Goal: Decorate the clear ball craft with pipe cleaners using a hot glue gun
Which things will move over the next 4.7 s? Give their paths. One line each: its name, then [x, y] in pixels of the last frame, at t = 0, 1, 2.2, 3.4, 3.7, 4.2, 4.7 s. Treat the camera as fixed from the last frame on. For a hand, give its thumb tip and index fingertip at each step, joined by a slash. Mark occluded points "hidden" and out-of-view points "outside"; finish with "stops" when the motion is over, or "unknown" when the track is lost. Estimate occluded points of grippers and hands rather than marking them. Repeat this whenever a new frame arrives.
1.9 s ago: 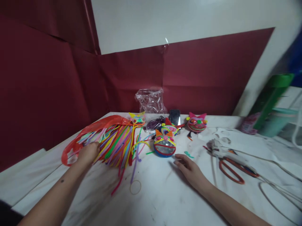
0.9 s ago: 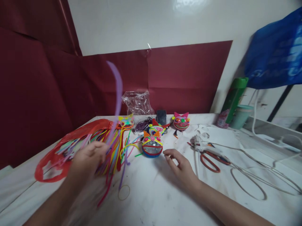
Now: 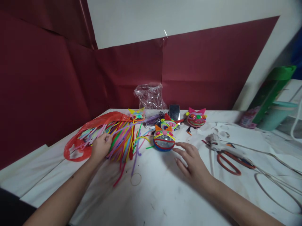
purple pipe cleaner: [108, 137] [131, 133] [190, 161] [183, 153] [184, 155] [187, 163] [185, 153]
left hand: [111, 137]/[112, 140] [124, 134]/[124, 133] [162, 162]/[161, 166] [158, 164]/[161, 164] [160, 165]/[163, 171] [156, 151]/[153, 155] [158, 156]/[161, 155]
right hand: [179, 158]/[172, 150] [179, 158]/[172, 152] [174, 159]/[166, 163] [174, 154]/[169, 162] [172, 157]/[169, 165] [172, 161]/[165, 163] [176, 154]/[172, 163]

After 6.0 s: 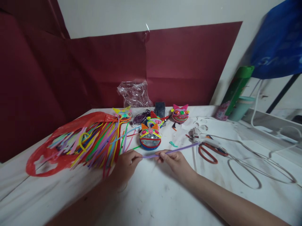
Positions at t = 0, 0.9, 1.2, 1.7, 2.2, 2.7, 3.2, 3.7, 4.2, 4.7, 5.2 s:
left hand: [140, 157]/[142, 161] [145, 158]/[148, 154] [135, 150]/[136, 154] [145, 160]/[144, 167] [130, 147]/[134, 146] [143, 162]/[144, 170] [135, 151]/[137, 150] [140, 157]/[141, 160] [132, 148]/[133, 155] [140, 158]/[140, 163] [103, 132]/[100, 129]
right hand: [160, 154]/[157, 162] [163, 148]/[157, 151] [161, 151]/[155, 154] [157, 156]/[152, 163] [163, 148]/[158, 156] [159, 154]/[155, 161] [169, 142]/[164, 146] [163, 149]/[159, 155] [165, 148]/[161, 157] [161, 151]/[158, 156] [161, 152]/[158, 151]

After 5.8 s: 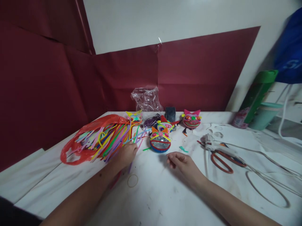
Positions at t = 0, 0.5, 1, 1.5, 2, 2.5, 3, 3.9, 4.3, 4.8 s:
purple pipe cleaner: [134, 144] [129, 141] [116, 122] [162, 148] [194, 135] [172, 155] [179, 133] [201, 151] [195, 132] [177, 133]
left hand: [137, 150]/[136, 154] [129, 141]/[129, 145] [114, 132]/[112, 133] [144, 156]/[145, 160] [124, 137]/[122, 141] [161, 150]/[160, 157] [157, 143]/[155, 142] [120, 137]/[116, 140] [122, 130]/[120, 131] [149, 130]/[144, 127]
right hand: [168, 155]/[168, 160] [170, 154]/[168, 160] [169, 155]/[168, 161] [164, 161]/[157, 154] [193, 136]/[191, 140] [171, 158]/[168, 158] [176, 132]/[177, 137] [182, 133]/[183, 138] [193, 134]/[190, 135] [173, 133]/[171, 135]

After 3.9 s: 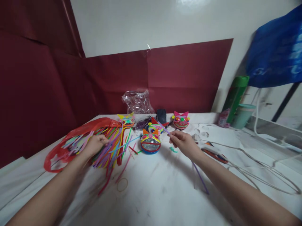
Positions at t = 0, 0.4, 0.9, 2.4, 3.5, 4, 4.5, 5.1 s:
clear ball craft with orange ears and blue base: [151, 142] [151, 142] [151, 142] [161, 159] [158, 155] [160, 153] [159, 154] [158, 155]
purple pipe cleaner: [185, 151] [182, 133] [165, 135] [202, 155] [188, 165] [190, 162] stops
left hand: [110, 141]/[106, 144] [112, 134]/[110, 135] [138, 133]/[135, 130] [154, 154]/[155, 147] [150, 150]/[151, 145] [151, 150]/[150, 144] [152, 151]/[151, 143] [151, 151]/[149, 145]
right hand: [169, 135]/[170, 140] [180, 135]/[178, 136] [162, 134]/[160, 137] [171, 156]/[171, 160] [166, 155]/[164, 157] stops

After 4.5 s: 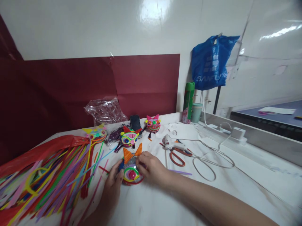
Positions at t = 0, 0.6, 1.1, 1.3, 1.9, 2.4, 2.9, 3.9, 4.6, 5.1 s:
purple pipe cleaner: [161, 169] [161, 170] [162, 171] [164, 172] [165, 177] [166, 176] [166, 176] [161, 174] stops
left hand: [123, 168]/[123, 158] [123, 169]/[122, 161] [123, 169]/[122, 162] [123, 171]/[122, 163] [123, 174]/[123, 164] [122, 174]/[123, 164] [122, 174]/[123, 164] [130, 179]/[123, 164] [136, 186]/[124, 164] [136, 185]/[123, 162]

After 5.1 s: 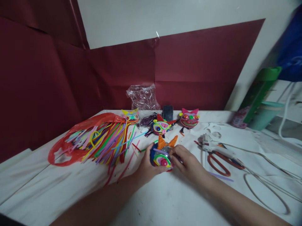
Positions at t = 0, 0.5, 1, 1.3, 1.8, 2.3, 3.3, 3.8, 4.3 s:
purple pipe cleaner: [198, 168] [198, 169] [190, 153] [196, 143] [194, 150] [204, 163] stops
left hand: [167, 168]/[154, 144] [164, 167]/[153, 144] [162, 163]/[150, 144] [161, 161]/[150, 144] [162, 161]/[150, 144] [167, 169]/[152, 145] [126, 153]/[128, 152] [104, 146]/[105, 147] [100, 148]/[102, 144]
right hand: [172, 155]/[171, 159] [172, 156]/[172, 161] [179, 148]/[178, 150] [188, 144]/[186, 144] [183, 153]/[183, 156] [170, 164]/[167, 149] [170, 161]/[166, 147] stops

